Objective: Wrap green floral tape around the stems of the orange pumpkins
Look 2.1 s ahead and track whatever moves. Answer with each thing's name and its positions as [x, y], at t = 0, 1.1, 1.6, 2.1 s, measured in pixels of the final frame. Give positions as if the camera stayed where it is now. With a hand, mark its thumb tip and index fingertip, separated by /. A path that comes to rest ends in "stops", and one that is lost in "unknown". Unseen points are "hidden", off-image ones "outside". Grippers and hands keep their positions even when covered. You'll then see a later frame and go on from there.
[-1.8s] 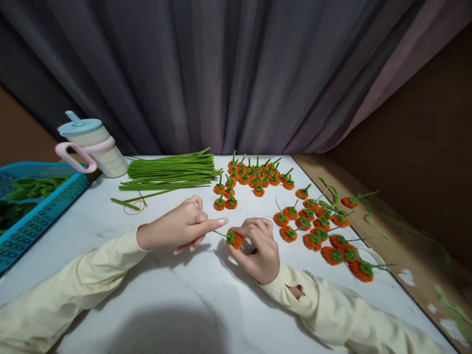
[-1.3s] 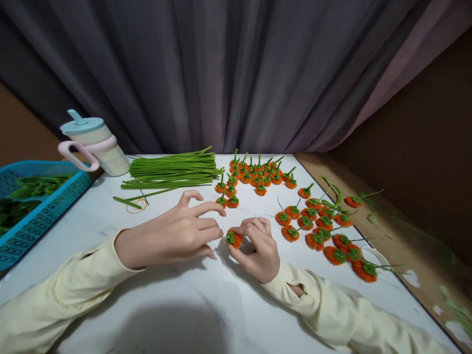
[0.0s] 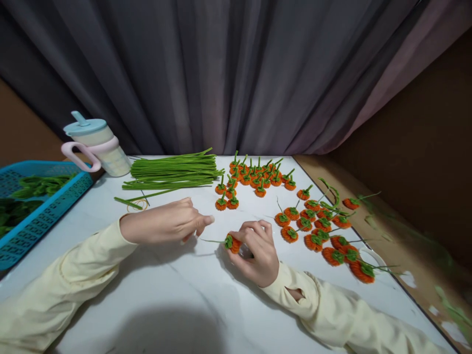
orange pumpkin with thin taped stem: [232, 244] [248, 293] [313, 268] [310, 256]
left hand: [213, 221]/[196, 241] [273, 281]/[234, 270] [320, 258]/[309, 261] [322, 248]/[315, 249]
right hand: [232, 242]/[231, 240] outside/[301, 334] outside outside

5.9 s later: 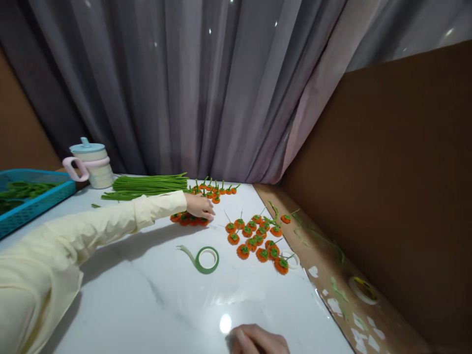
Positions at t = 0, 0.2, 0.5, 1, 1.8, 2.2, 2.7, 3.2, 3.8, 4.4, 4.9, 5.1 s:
orange pumpkin with fuzzy green stem: [176, 217] [176, 217] [176, 217] [176, 217] [176, 215] [172, 216] [173, 235] [181, 233] [178, 240] [178, 245] stops
green floral tape roll: [207, 260] [207, 260] [207, 260] hidden hidden hidden [200, 252] [201, 252] [200, 253] stops
left hand: [210, 217]/[212, 219] [195, 233]/[205, 233] [164, 267]/[181, 257] [169, 242]/[178, 227] [176, 215]/[179, 209] [175, 214]/[176, 209] [183, 231]/[185, 231] [178, 231]/[187, 229] [179, 243]/[182, 234] [176, 248]/[180, 240] [176, 247]/[181, 234] [175, 247]/[180, 238]

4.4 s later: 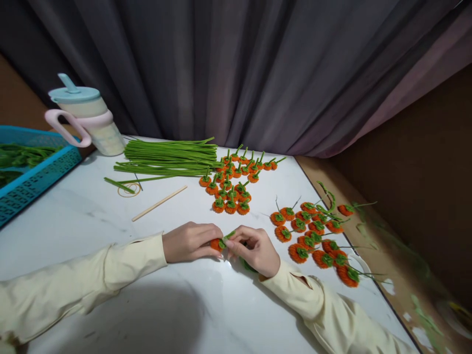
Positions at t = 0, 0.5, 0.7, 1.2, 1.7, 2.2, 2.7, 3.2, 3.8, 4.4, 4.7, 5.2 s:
orange pumpkin with fuzzy green stem: [218, 244] [217, 244] [219, 245] [221, 244] [218, 242] [218, 244] [215, 253] [214, 254] [214, 249] [215, 250] [216, 248] [216, 246]
green floral tape roll: [249, 263] [249, 263] [248, 263] [249, 263] [249, 263] [248, 263] hidden hidden [252, 245] [246, 264] stops
left hand: [222, 258]/[223, 243] [221, 257]/[227, 241] [219, 255]/[228, 248] [220, 256]/[225, 252] [223, 249]/[224, 246] [225, 248]/[221, 245] [224, 246]/[220, 247] [226, 243]/[220, 248] [225, 233]/[219, 247] [216, 256]/[223, 252] [219, 253]/[221, 251] [221, 251]/[219, 243]
right hand: [224, 241]/[229, 247] [224, 242]/[229, 247] [225, 244]/[228, 246] [226, 245]/[227, 248] [227, 245]/[229, 244] [227, 247]/[228, 246] [230, 249]/[226, 253] [232, 251]/[224, 252] [230, 252]/[223, 251] [223, 255]/[228, 253] stops

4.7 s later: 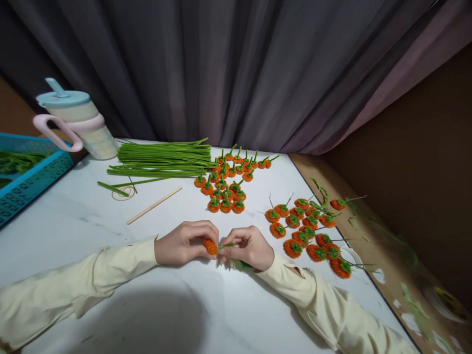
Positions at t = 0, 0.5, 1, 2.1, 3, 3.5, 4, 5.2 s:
left hand: [214, 252]/[216, 250] [215, 249]/[214, 242] [216, 244]/[215, 241] [213, 250]/[214, 235] [213, 245]/[218, 234] stops
right hand: [218, 254]/[222, 251] [218, 251]/[221, 245] [219, 250]/[219, 247] [222, 243]/[222, 240] [221, 239]/[221, 242] [222, 241]/[219, 240] [221, 240]/[223, 228] [220, 239]/[224, 228]

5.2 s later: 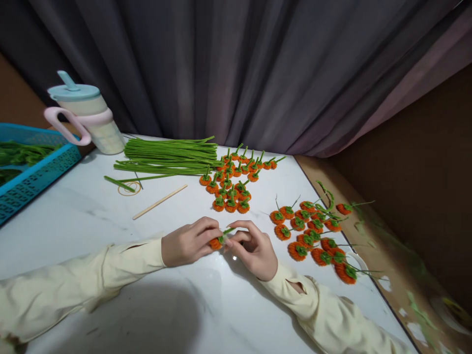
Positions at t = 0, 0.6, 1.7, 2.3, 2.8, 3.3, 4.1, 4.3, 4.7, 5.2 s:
left hand: [218, 245]/[223, 236] [217, 245]/[223, 236] [224, 242]/[222, 231] [226, 240]/[222, 237] [224, 234]/[222, 232] [223, 245]/[220, 233] [219, 242]/[226, 234] stops
right hand: [226, 239]/[230, 228] [226, 238]/[230, 227] [227, 239]/[230, 233] [226, 239]/[228, 241] [228, 239]/[230, 237] [229, 239]/[232, 237] [227, 236]/[228, 239] stops

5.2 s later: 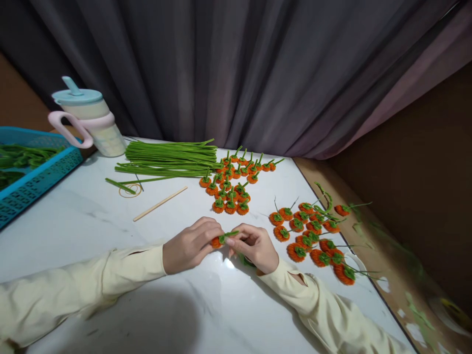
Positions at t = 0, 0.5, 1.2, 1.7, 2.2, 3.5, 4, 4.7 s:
orange pumpkin with fuzzy green stem: [218, 241] [218, 243] [219, 240] [218, 244] [218, 241] [219, 240] [217, 246] [214, 253]
green floral tape roll: [248, 259] [248, 258] [248, 259] [248, 259] [248, 258] [250, 258] [252, 252] [254, 245]
left hand: [218, 244]/[228, 236] [218, 245]/[229, 241] [218, 243]/[226, 240] [220, 247]/[224, 242] [224, 238]/[221, 240] [227, 240]/[223, 237] [224, 244]/[222, 243] [221, 253]/[219, 254]
right hand: [226, 241]/[229, 242] [227, 239]/[230, 241] [227, 240]/[230, 239] [226, 243]/[228, 238] [226, 244]/[228, 240] [231, 241]/[230, 236] [225, 248]/[228, 242] [228, 257]/[219, 253]

